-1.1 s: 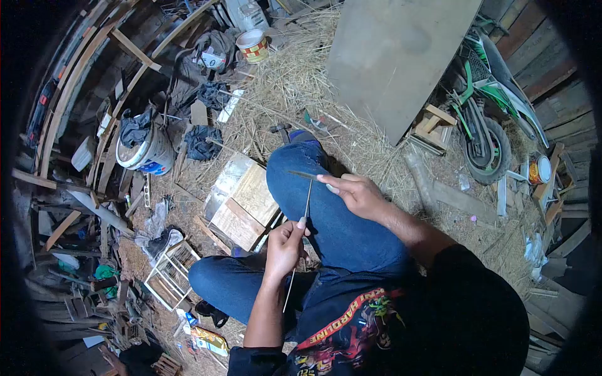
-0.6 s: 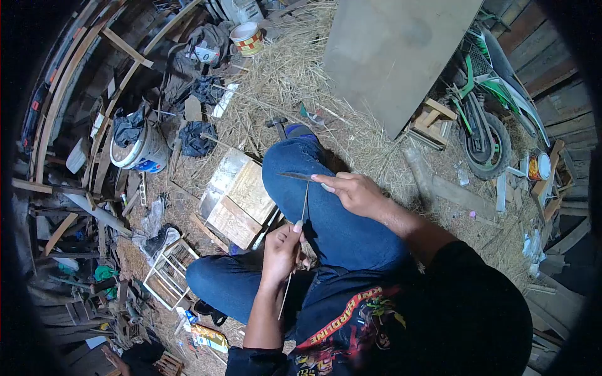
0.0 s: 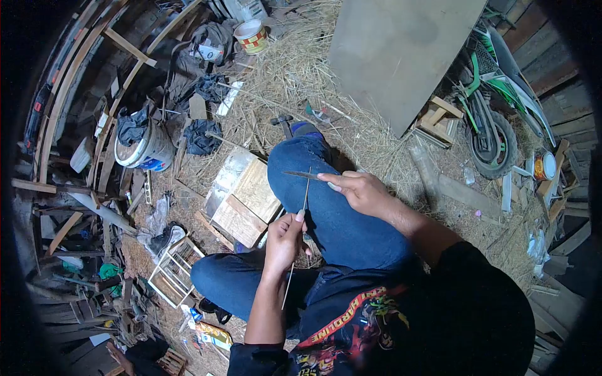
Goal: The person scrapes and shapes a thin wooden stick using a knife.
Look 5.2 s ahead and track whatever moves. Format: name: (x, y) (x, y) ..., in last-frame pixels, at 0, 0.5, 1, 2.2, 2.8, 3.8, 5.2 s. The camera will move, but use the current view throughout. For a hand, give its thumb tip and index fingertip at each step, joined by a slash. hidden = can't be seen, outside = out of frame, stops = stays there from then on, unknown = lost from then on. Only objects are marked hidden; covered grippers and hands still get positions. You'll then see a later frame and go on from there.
left hand: (301, 212)/(306, 231) (295, 220)/(301, 237) (304, 221)/(308, 236) (299, 223)/(304, 240) (307, 225)/(310, 240) stops

